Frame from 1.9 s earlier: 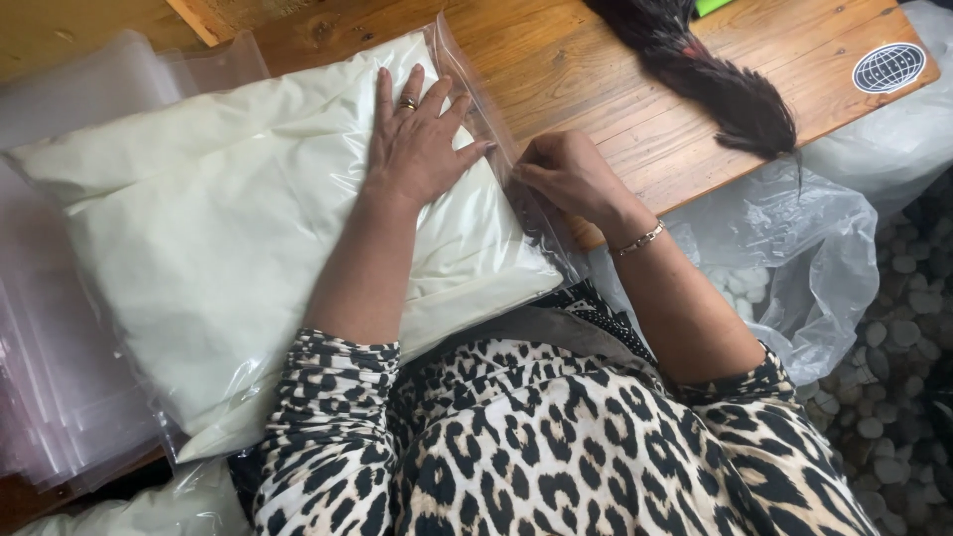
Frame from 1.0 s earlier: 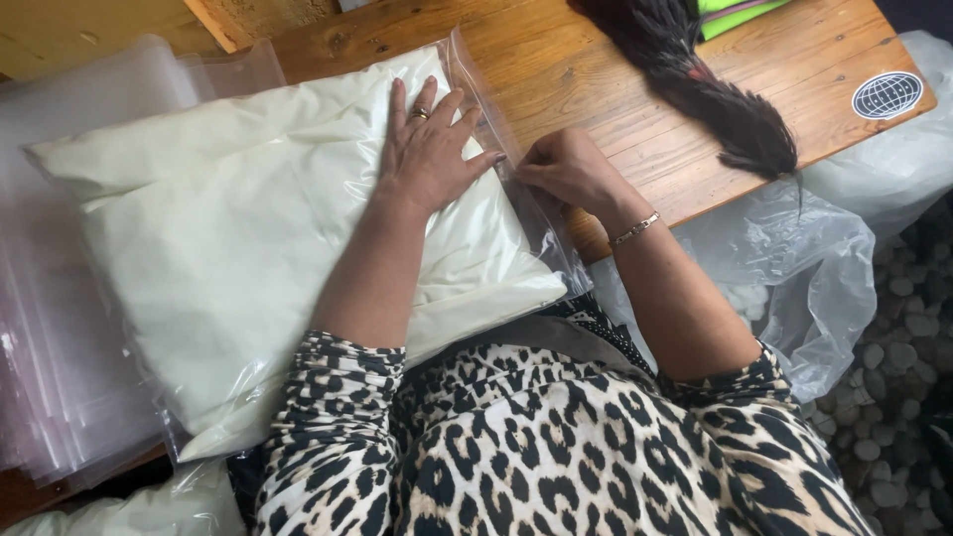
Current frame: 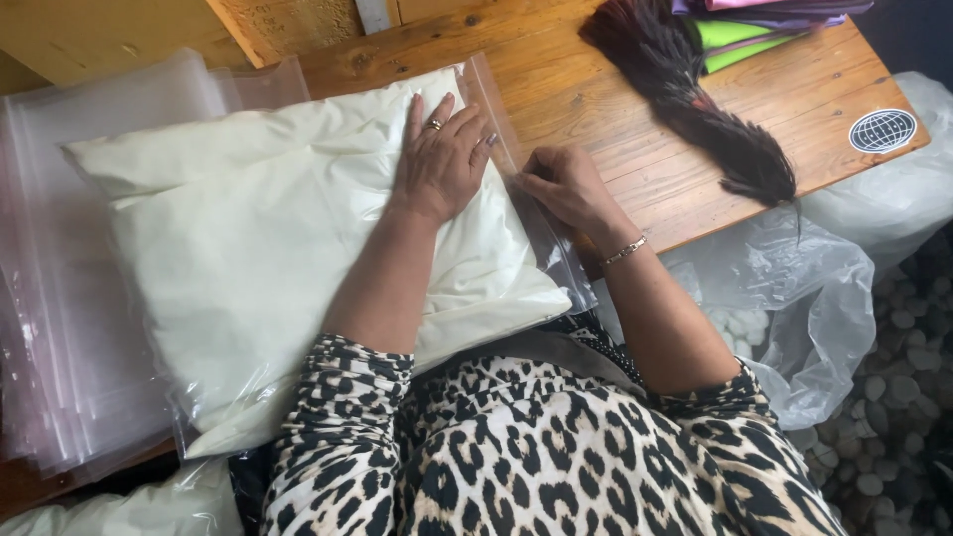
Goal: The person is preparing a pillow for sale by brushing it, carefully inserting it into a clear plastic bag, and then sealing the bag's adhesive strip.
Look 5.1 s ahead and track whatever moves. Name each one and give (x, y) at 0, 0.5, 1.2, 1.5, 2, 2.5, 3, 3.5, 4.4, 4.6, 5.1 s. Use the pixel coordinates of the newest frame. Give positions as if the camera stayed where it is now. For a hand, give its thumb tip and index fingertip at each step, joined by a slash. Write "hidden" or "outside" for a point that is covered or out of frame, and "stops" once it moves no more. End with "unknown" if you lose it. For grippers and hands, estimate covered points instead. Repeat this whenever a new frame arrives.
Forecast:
left hand: (493, 138)/(484, 117) (490, 143)/(487, 115) (493, 149)/(495, 117) (494, 151)/(495, 118) (493, 148)/(495, 120) (493, 149)/(495, 118) (489, 132)/(488, 105) (436, 113)/(462, 117) (405, 105)/(443, 110) (411, 109)/(444, 109) (457, 126)/(465, 115)
right hand: (514, 179)/(528, 188) (500, 142)/(509, 153) (523, 164)/(537, 170) (523, 190)/(533, 186) (522, 184)/(542, 188) (524, 179)/(515, 173) (505, 168)/(502, 170) (507, 115)/(495, 132) (493, 107)/(504, 110) (482, 140)/(486, 133) (490, 93)/(496, 110)

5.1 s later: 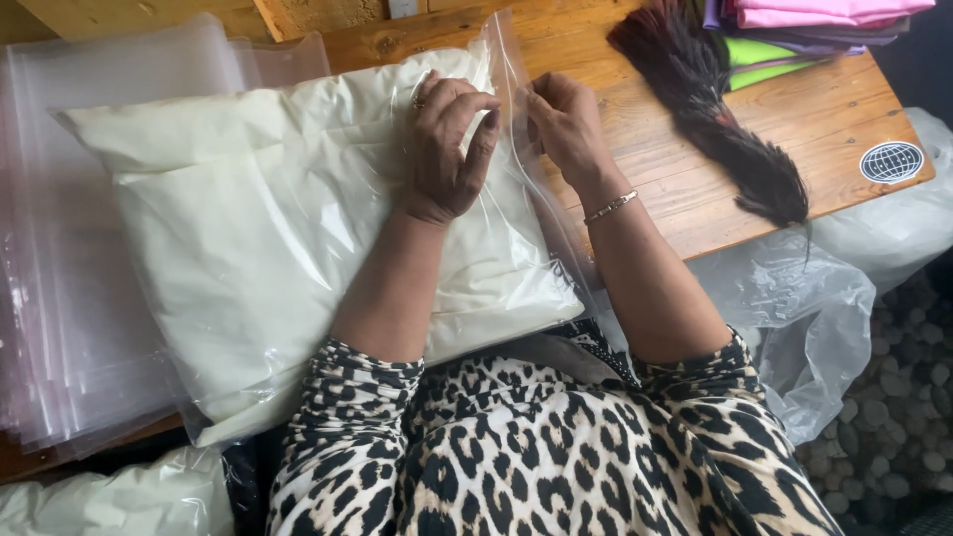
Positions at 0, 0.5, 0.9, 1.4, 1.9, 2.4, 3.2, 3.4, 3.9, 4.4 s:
cream pillow in clear plastic bag: (319, 244) (319, 242) (324, 241) (341, 229) (349, 230) (346, 224) (338, 220) stops
left hand: (494, 119)/(499, 109) (512, 131)/(515, 117) (513, 130)/(513, 111) (523, 155)/(510, 127) (538, 1)/outside (525, 60)/(511, 51) (518, 64)/(513, 56) (517, 65)/(512, 54) (519, 62)/(511, 57) (523, 66)/(512, 64)
right hand: (519, 90)/(525, 107) (544, 113)/(519, 120) (507, 98)/(510, 100) (519, 94)/(521, 94) (527, 101)/(524, 93) (523, 101)/(522, 97) (518, 78)/(533, 49) (510, 76)/(520, 68) stops

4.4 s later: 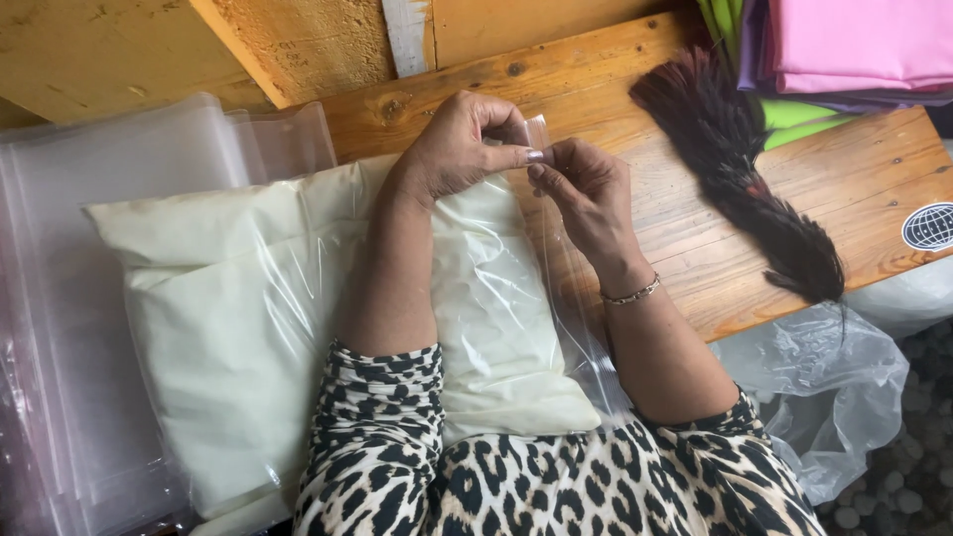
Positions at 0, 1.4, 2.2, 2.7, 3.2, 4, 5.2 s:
left hand: (538, 156)/(526, 156) (539, 156)/(532, 146) (535, 151)/(538, 143) (536, 149)/(539, 134) (527, 159)/(538, 121) (526, 153)/(526, 111) (540, 161)/(538, 116)
right hand: (531, 169)/(537, 168) (535, 177)/(542, 175) (530, 173)/(539, 175) (531, 176)/(541, 180) (522, 191)/(546, 188) (538, 191)/(535, 199) (537, 176)/(542, 186)

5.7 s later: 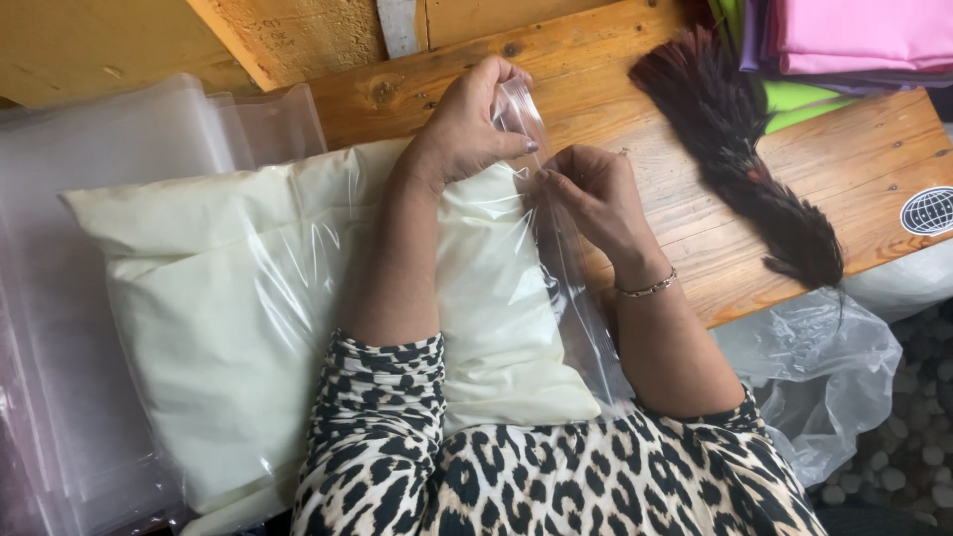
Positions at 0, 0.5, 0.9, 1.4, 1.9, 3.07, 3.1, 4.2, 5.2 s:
left hand: (529, 143)/(530, 87) (531, 150)/(526, 66) (530, 148)/(530, 71) (539, 152)/(538, 76) (553, 155)/(551, 70) (539, 133)/(531, 77) (540, 131)/(530, 77) (547, 131)/(527, 124) (544, 135)/(532, 130)
right hand: (540, 171)/(541, 182) (529, 179)/(535, 190) (537, 187)/(556, 207) (550, 207)/(566, 230) (572, 273)/(607, 297) (522, 165)/(541, 188) (526, 163)/(541, 190) (612, 405)/(642, 430) (588, 375)/(612, 399)

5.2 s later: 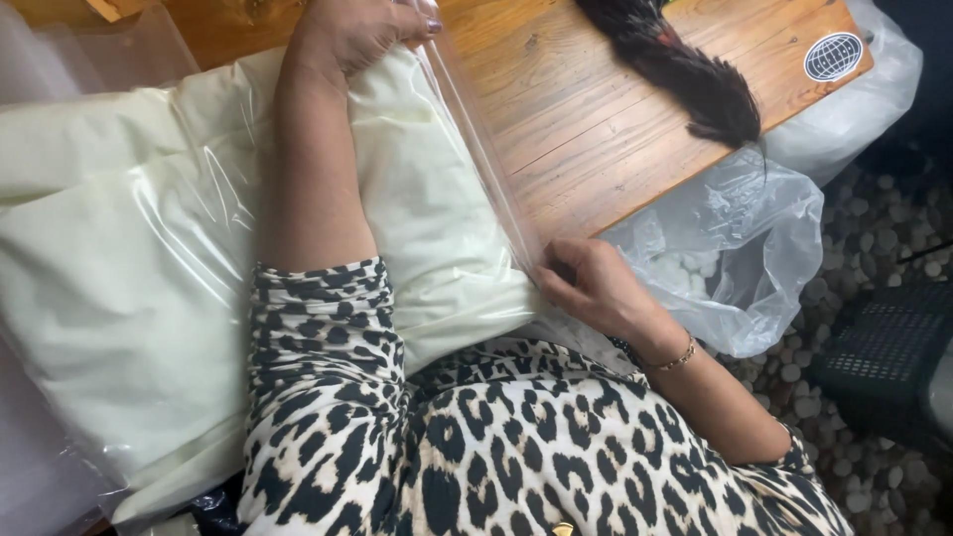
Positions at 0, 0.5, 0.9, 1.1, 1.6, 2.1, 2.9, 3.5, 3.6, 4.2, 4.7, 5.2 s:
cream pillow in clear plastic bag: (246, 262) (241, 267) (241, 265) (249, 264) (250, 263) (249, 258) (259, 269) (417, 174) (417, 175) (416, 183) (394, 189) (399, 197)
dark feather duster: (669, 45) (669, 45) (669, 45) (669, 45) (669, 45) (669, 45) (669, 45) (669, 45) (652, 31) (354, 109) outside (372, 74)
left hand: (440, 26)/(426, 22) (442, 28)/(419, 17) (450, 41)/(437, 28) (450, 41)/outside (455, 42)/(443, 18) (456, 29)/(440, 22) (446, 0)/outside outside outside (391, 250)/(340, 227) (403, 258)/(310, 195) (379, 340)/(255, 216)
right hand: (534, 273)/(560, 290) (557, 304)/(582, 326) (584, 225)/(556, 228) (483, 105)/(491, 79) (476, 107)/(490, 128) (522, 239)/(544, 261) (572, 300)/(572, 313) (709, 114)/(711, 110) (715, 77)/(734, 50) (507, 213)/(485, 180) (608, 44)/(612, 3) (477, 174)/(461, 152)

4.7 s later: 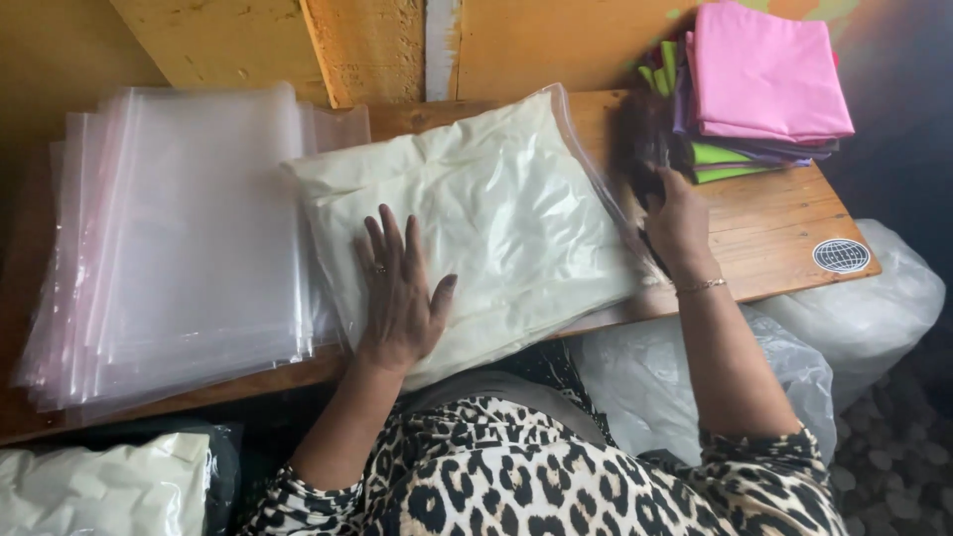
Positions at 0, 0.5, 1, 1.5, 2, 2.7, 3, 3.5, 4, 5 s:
cream pillow in clear plastic bag: (465, 231) (467, 231) (480, 219) (470, 223) (478, 216) (474, 238) (482, 218) (478, 229) (487, 234) (457, 147)
dark feather duster: (649, 149) (474, 168) (355, 286) (629, 172) (634, 164) (536, 130) (424, 170) (636, 174) (635, 175) (635, 250)
left hand: (454, 279)/(411, 219) (419, 317)/(375, 218) (407, 332)/(350, 223) (418, 313)/(376, 221) (445, 306)/(391, 221) (436, 295)/(390, 221) (434, 299)/(390, 224) (464, 280)/(415, 233) (448, 286)/(415, 245) (614, 109)/(598, 132)
right hand: (645, 197)/(651, 172) (524, 251)/(517, 233) (465, 347)/(448, 322) (624, 242)/(631, 243) (637, 224)/(638, 217) (558, 174)/(557, 171) (503, 305)/(497, 260) (639, 232)/(648, 234) (642, 237)/(638, 234) (667, 279)/(666, 272)

